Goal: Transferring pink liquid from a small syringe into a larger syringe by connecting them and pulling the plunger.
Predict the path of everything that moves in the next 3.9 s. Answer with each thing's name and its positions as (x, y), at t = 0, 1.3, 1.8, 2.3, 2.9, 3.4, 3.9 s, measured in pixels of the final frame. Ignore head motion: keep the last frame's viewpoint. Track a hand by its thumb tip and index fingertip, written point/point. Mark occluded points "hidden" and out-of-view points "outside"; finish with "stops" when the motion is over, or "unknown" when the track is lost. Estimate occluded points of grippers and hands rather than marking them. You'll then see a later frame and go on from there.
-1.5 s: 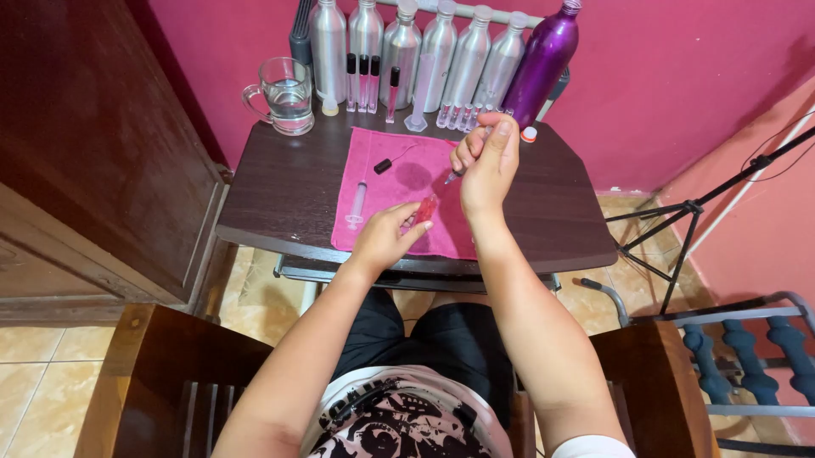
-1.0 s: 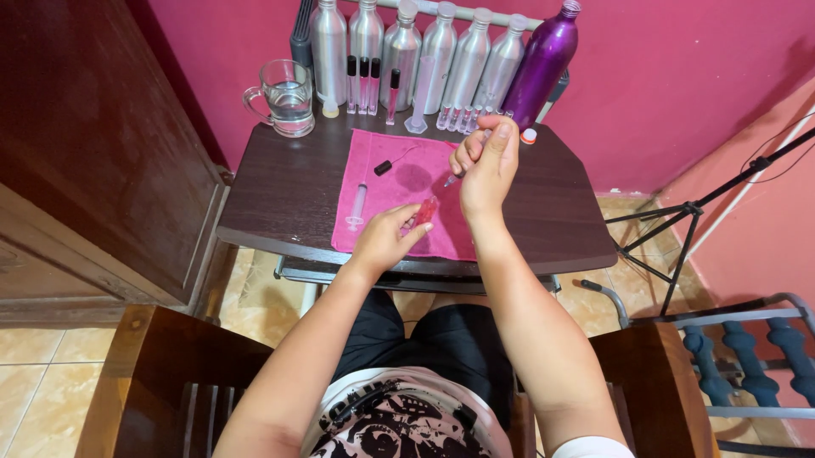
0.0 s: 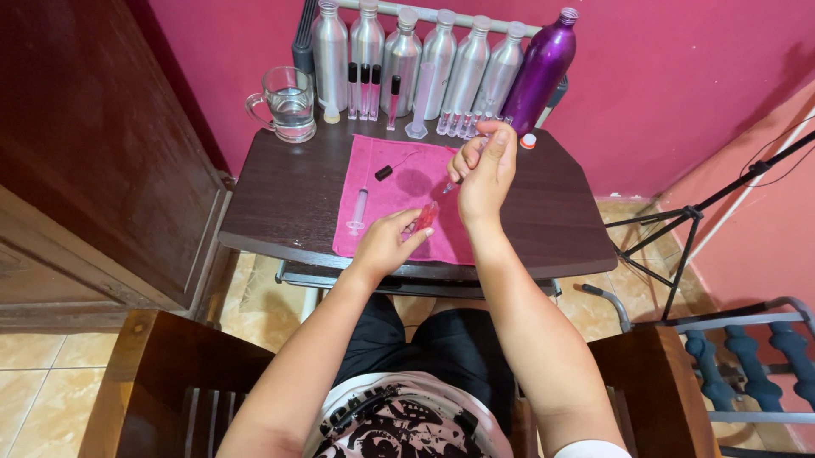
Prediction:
right hand: (510, 135)/(482, 126) (501, 136)/(474, 127) (498, 136)/(472, 127) (497, 135)/(473, 126) (496, 134)/(469, 126) (490, 133)/(466, 122) (491, 134)/(467, 117)

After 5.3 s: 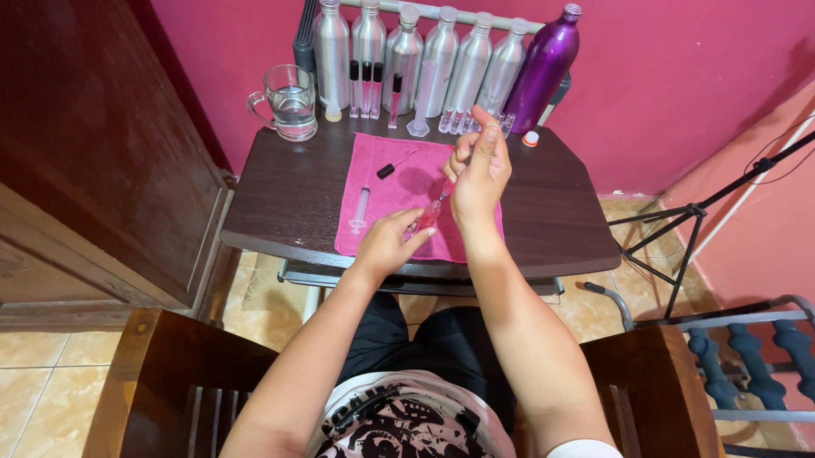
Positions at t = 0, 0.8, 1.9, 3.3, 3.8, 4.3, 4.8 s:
right hand: (497, 129)/(479, 109) (498, 128)/(479, 109) (499, 134)/(476, 112) (488, 133)/(468, 122) (492, 134)/(467, 118) (493, 133)/(472, 114) (496, 133)/(474, 114)

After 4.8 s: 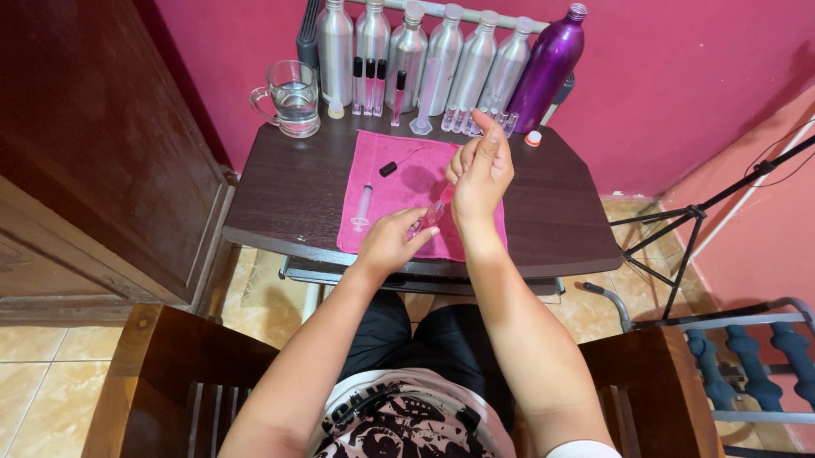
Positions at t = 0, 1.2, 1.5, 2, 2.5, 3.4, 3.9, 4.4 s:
large plastic syringe with needle: (465, 167) (465, 167) (465, 167) (467, 166) (473, 163) (478, 163) (483, 166) (493, 156)
right hand: (501, 132)/(479, 113) (504, 133)/(479, 115) (504, 133)/(480, 115) (508, 135)/(484, 115) (511, 135)/(489, 115) (527, 132)/(490, 107) (529, 130)/(491, 109) (543, 116)/(501, 94)

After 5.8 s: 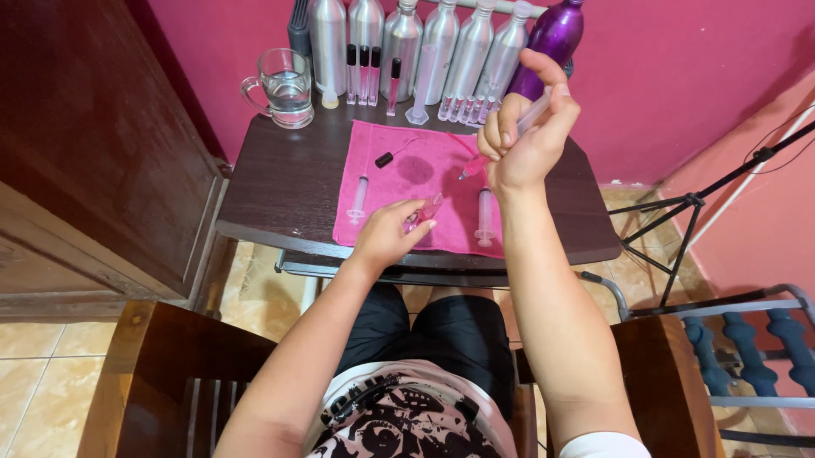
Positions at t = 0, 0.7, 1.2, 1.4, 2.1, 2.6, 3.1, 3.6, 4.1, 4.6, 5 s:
right hand: (560, 87)/(519, 57) (555, 90)/(521, 55) (552, 91)/(524, 55) (552, 92)/(526, 55) (552, 91)/(532, 51) (550, 94)/(531, 50) (550, 94)/(533, 50) (551, 93)/(533, 50) (549, 93)/(533, 50) (546, 92)/(535, 47) (549, 91)/(540, 43)

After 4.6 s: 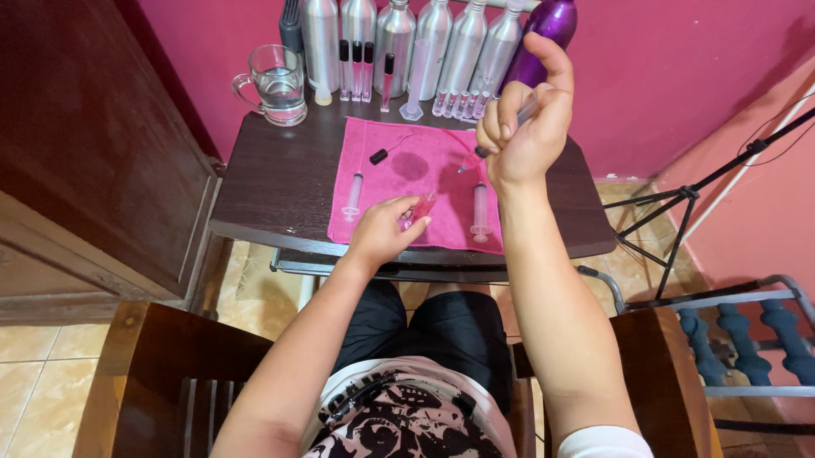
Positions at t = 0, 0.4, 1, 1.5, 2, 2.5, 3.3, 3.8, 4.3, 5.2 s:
large plastic syringe with needle: (506, 130) (508, 128) (506, 128) (501, 132) (497, 134) (495, 136) (482, 141) (484, 139) (479, 144) (459, 154)
right hand: (539, 86)/(528, 39) (542, 84)/(532, 36) (537, 87)/(532, 33) (532, 86)/(524, 35) (527, 89)/(522, 37) (523, 91)/(518, 40) (511, 98)/(499, 53) (515, 96)/(499, 55) (510, 97)/(489, 69) (472, 119)/(456, 93)

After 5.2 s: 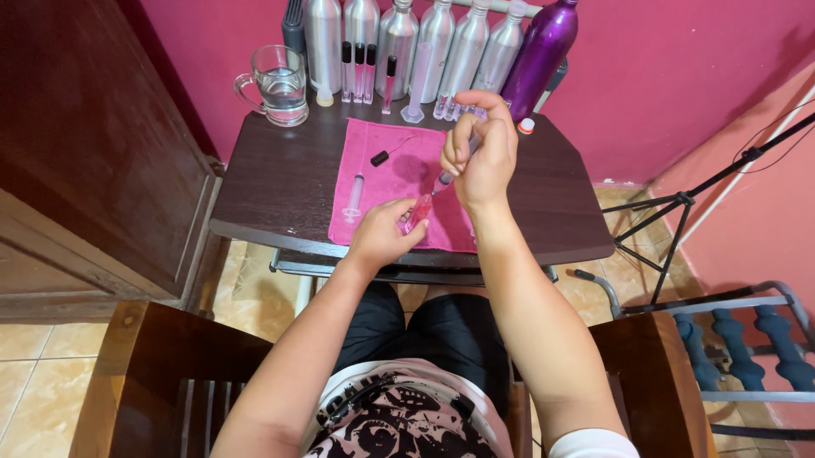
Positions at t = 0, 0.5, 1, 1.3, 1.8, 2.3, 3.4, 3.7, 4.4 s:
large plastic syringe with needle: (462, 156) (456, 155) (452, 160) stops
right hand: (475, 123)/(460, 96) (468, 140)/(466, 92) (462, 140)/(454, 125) (459, 141)/(443, 126) (459, 141)/(443, 127) (464, 132)/(455, 112) (479, 137)/(454, 117) (479, 137)/(452, 115) (473, 138)/(446, 118)

